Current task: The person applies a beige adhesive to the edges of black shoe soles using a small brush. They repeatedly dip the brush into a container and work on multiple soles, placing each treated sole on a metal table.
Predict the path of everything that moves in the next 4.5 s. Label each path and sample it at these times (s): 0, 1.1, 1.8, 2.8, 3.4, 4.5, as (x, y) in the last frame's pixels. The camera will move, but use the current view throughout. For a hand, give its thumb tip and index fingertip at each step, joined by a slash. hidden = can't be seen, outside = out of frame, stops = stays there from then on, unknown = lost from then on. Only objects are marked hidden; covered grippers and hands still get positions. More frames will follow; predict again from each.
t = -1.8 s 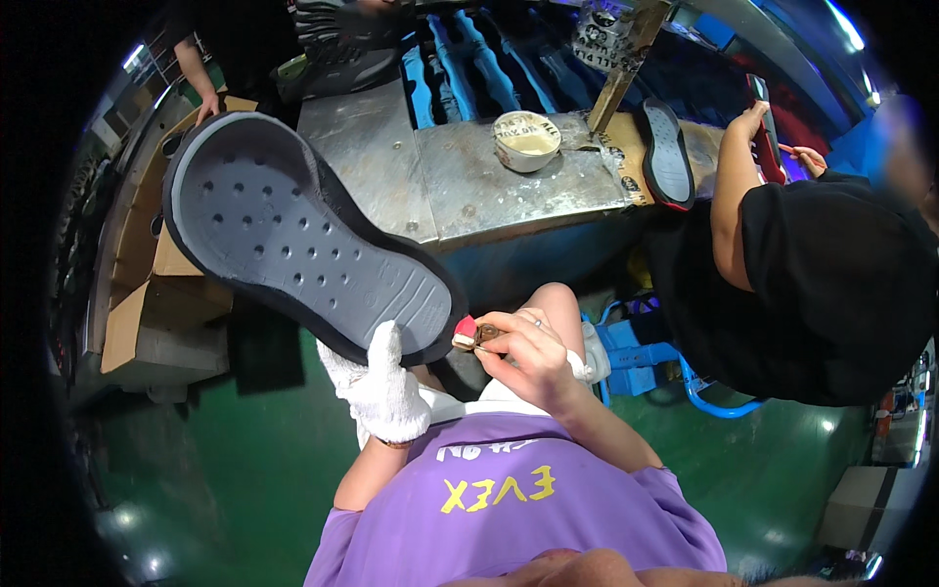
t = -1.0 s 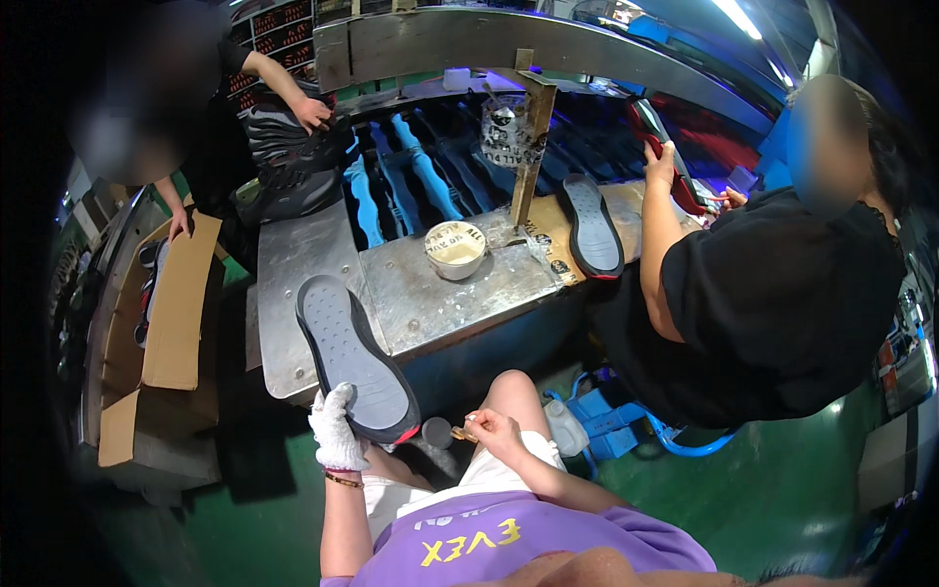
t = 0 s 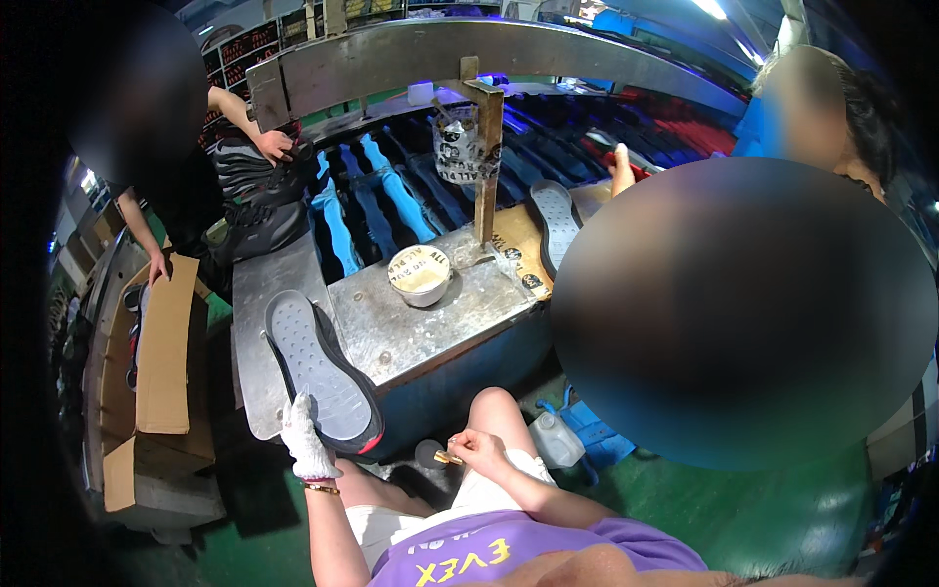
small glue brush: (448, 458) (505, 368) (441, 421) (400, 435) (400, 466) (402, 465)
black and gray shoe sole: (321, 373) (326, 372) (235, 394) (229, 413) (242, 415) (239, 418)
left hand: (300, 400)/(301, 391) (313, 399)/(304, 390) (297, 448)/(247, 440) (322, 469)/(266, 458) (322, 466)/(266, 452) (321, 470)/(265, 462)
right hand: (449, 445)/(453, 446) (517, 364)/(514, 370) (454, 415)/(459, 417) (410, 445)/(411, 442) (414, 474)/(415, 469) (416, 481)/(416, 474)

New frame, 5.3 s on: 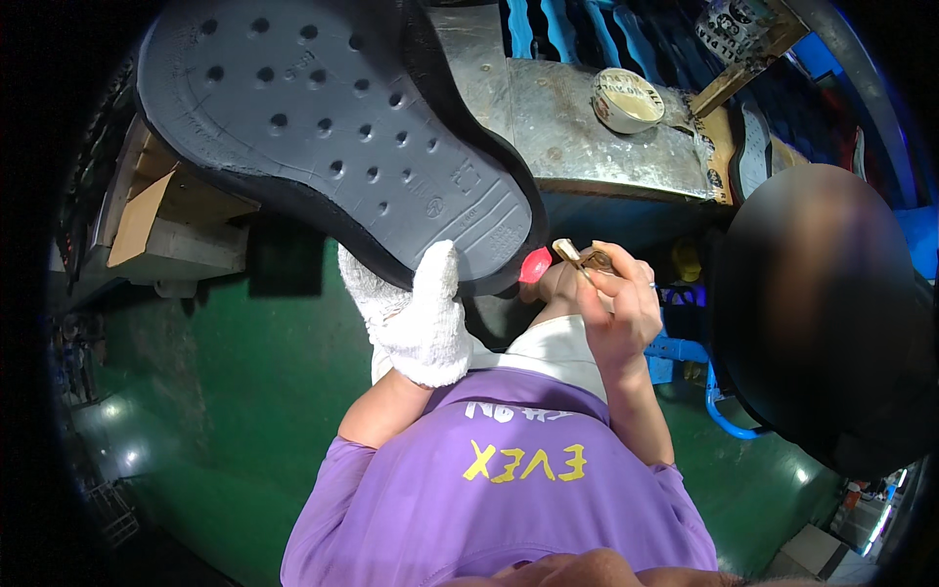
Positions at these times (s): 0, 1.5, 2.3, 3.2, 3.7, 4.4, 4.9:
small glue brush: (580, 257) (550, 284) (567, 270) (551, 294) (559, 294) (578, 271) (554, 291)
left hand: (441, 250)/(355, 219) (449, 257)/(357, 236) (445, 261)/(368, 225) (443, 258)/(362, 218) (452, 255)/(358, 225) (460, 260)/(367, 233) (448, 264)/(370, 221)
right hand: (576, 278)/(594, 275) (551, 303)/(569, 300) (570, 286)/(588, 284) (554, 316)/(568, 316) (562, 312)/(575, 315) (578, 294)/(597, 295) (555, 313)/(569, 311)

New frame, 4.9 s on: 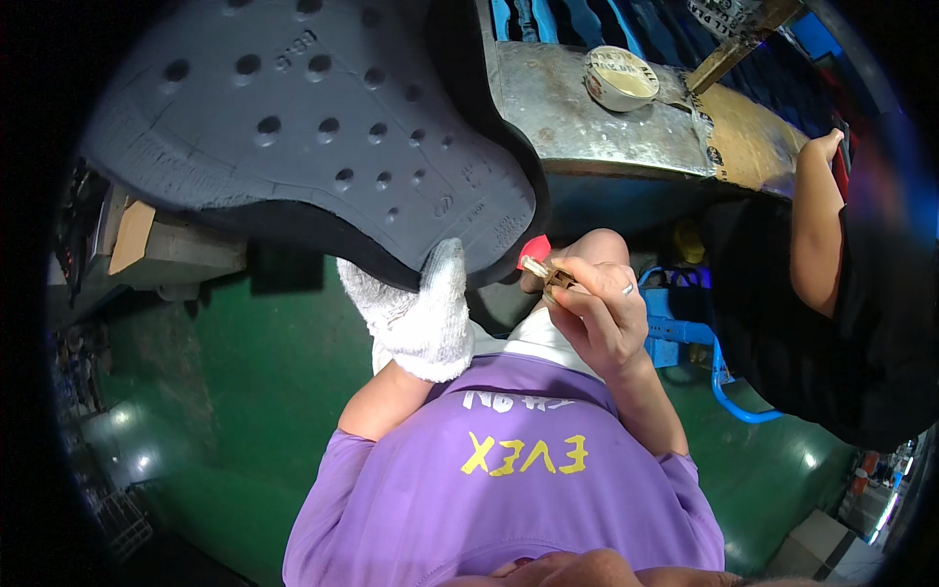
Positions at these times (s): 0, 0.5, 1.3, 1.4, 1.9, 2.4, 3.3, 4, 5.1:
small glue brush: (547, 273) (549, 275) (564, 291) (569, 291) (558, 287) (559, 289) (645, 81) (625, 76) (644, 78)
black and gray shoe sole: (337, 139) (342, 133) (736, 155) (737, 145) stops
black and gray shoe sole: hidden hidden outside outside outside (465, 29) (489, 87) (483, 98) (503, 137)
black and gray shoe sole: hidden hidden outside outside outside (378, 43) (384, 50) stops
left hand: (438, 251)/(356, 211) (454, 243)/(366, 214) (728, 161)/(702, 128) (727, 164)/(708, 126) (503, 107)/(511, 62) (450, 113)/(457, 102) (464, 237)/(467, 209) (420, 207)/(402, 179) (475, 214)/(491, 194)
right hand: (550, 296)/(563, 293) (555, 300)/(572, 296) (575, 291)/(576, 295) (578, 288)/(579, 292) (571, 279)/(571, 283) (571, 282)/(573, 283) (654, 91)/(663, 88) (628, 80)/(636, 81) (643, 87)/(649, 82)

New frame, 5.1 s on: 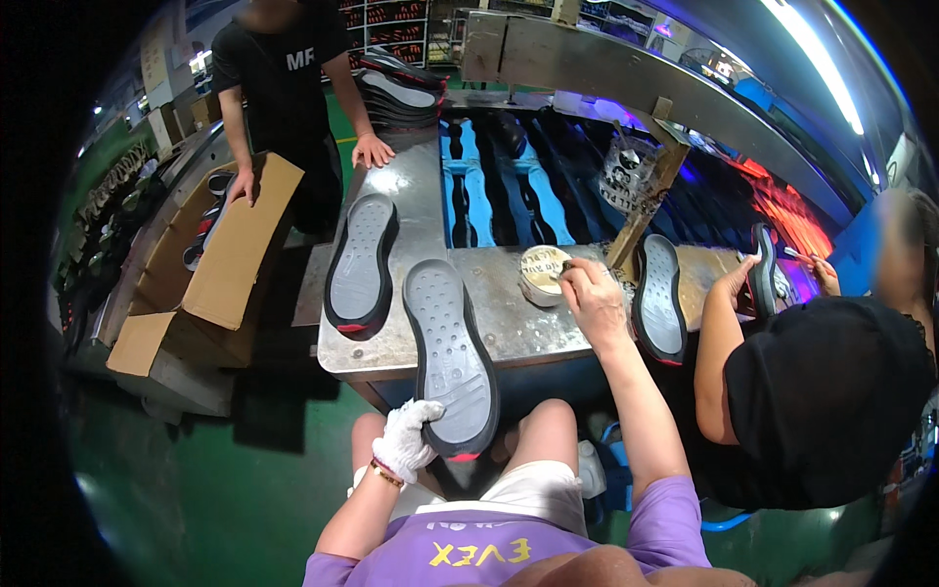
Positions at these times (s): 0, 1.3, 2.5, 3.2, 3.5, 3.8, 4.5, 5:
small glue brush: (565, 274) (463, 401) (466, 407) (476, 414) (490, 397) (475, 412) (483, 416) (480, 429)
black and gray shoe sole: (450, 357) (280, 345) (300, 348) (302, 351) (302, 347) (305, 341) (304, 360) (307, 356)
left hand: (437, 408)/(449, 391) (415, 403)/(400, 389) (413, 411)/(406, 402) (420, 418)/(400, 399) (424, 439)/(413, 403) (415, 431)/(400, 405) (422, 430)/(405, 408) (427, 429)/(408, 409)
right hand: (565, 282)/(569, 277) (472, 410)/(478, 402) (478, 420)/(481, 414) (485, 425)/(492, 421) (498, 411)/(502, 408) (489, 427)/(491, 421) (494, 433)/(499, 429) (492, 445)/(494, 437)

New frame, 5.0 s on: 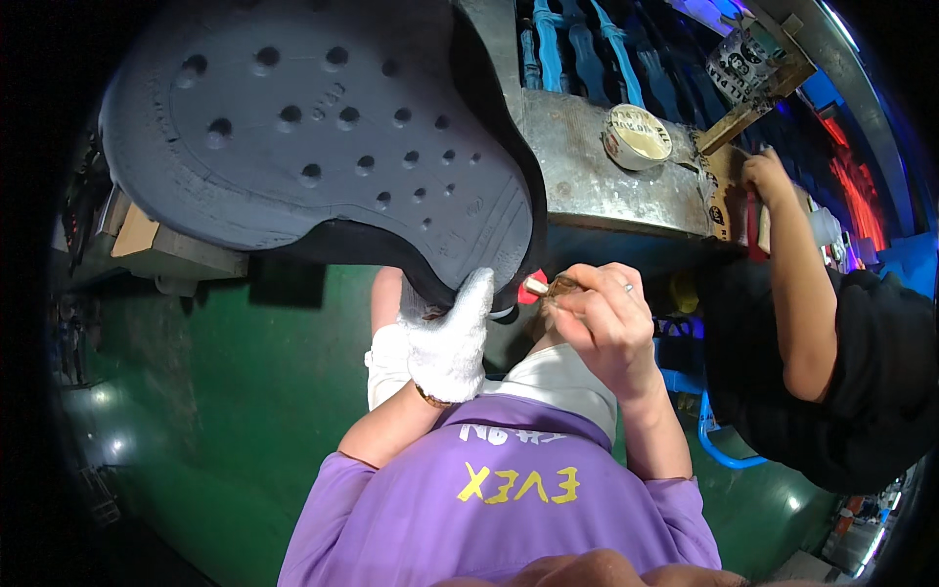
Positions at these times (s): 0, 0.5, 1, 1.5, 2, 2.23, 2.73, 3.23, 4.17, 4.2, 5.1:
small glue brush: (550, 289) (550, 301) (566, 285) (556, 300) (581, 288) (571, 295) (550, 321) (573, 301) (586, 293) (583, 295) (571, 307)
black and gray shoe sole: (346, 158) (352, 156) (357, 161) (374, 155) (371, 153) (367, 154) (363, 149) (372, 157) (394, 142) stops
right hand: (559, 312)/(567, 302) (560, 319)/(574, 314) (572, 309)/(581, 303) (562, 328)/(572, 315) (581, 312)/(594, 305) (573, 323)/(585, 314) (557, 341)/(572, 334) (575, 329)/(588, 321) (586, 315)/(603, 310) (583, 318)/(600, 312) (573, 331)/(586, 325)

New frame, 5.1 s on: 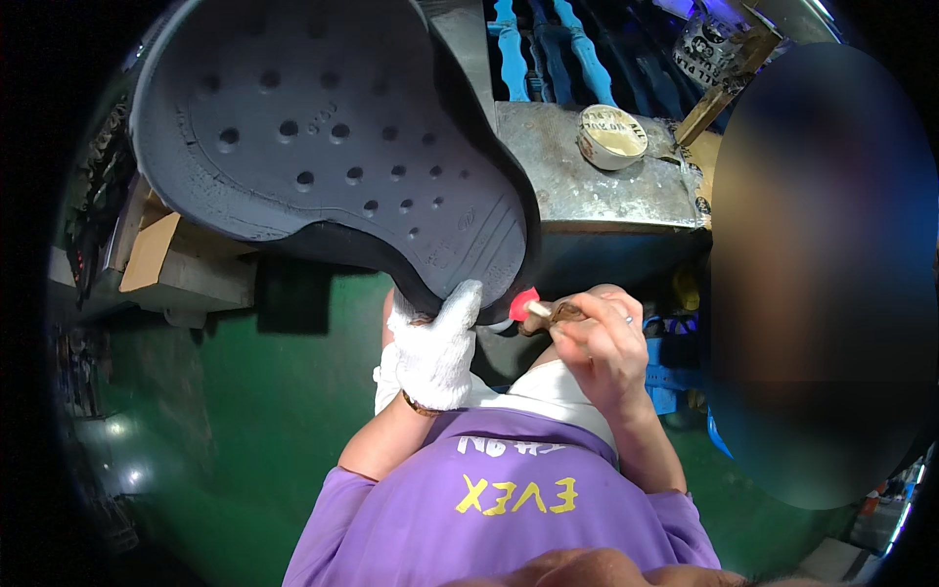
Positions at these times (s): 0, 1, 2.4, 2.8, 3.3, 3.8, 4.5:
small glue brush: (552, 311) hidden (568, 301) (621, 130) (622, 139) (571, 227) (513, 266)
black and gray shoe sole: (349, 167) (649, 262) (732, 175) stops
black and gray shoe sole: hidden (405, 107) (409, 156) (430, 193) (436, 189) (368, 159) (295, 186)
left hand: (474, 289)/(447, 253) (596, 318)/(585, 294) (403, 248)/(387, 242) (350, 262)/(366, 247) (381, 215)/(420, 200) (431, 246)/(416, 220) (459, 291)/(453, 266)
right hand: (556, 335)/(566, 327) (575, 344)/(584, 328) (588, 300)/(591, 296) (625, 138)/(633, 134) (623, 140)/(631, 137) (587, 232)/(602, 229) (524, 281)/(532, 275)

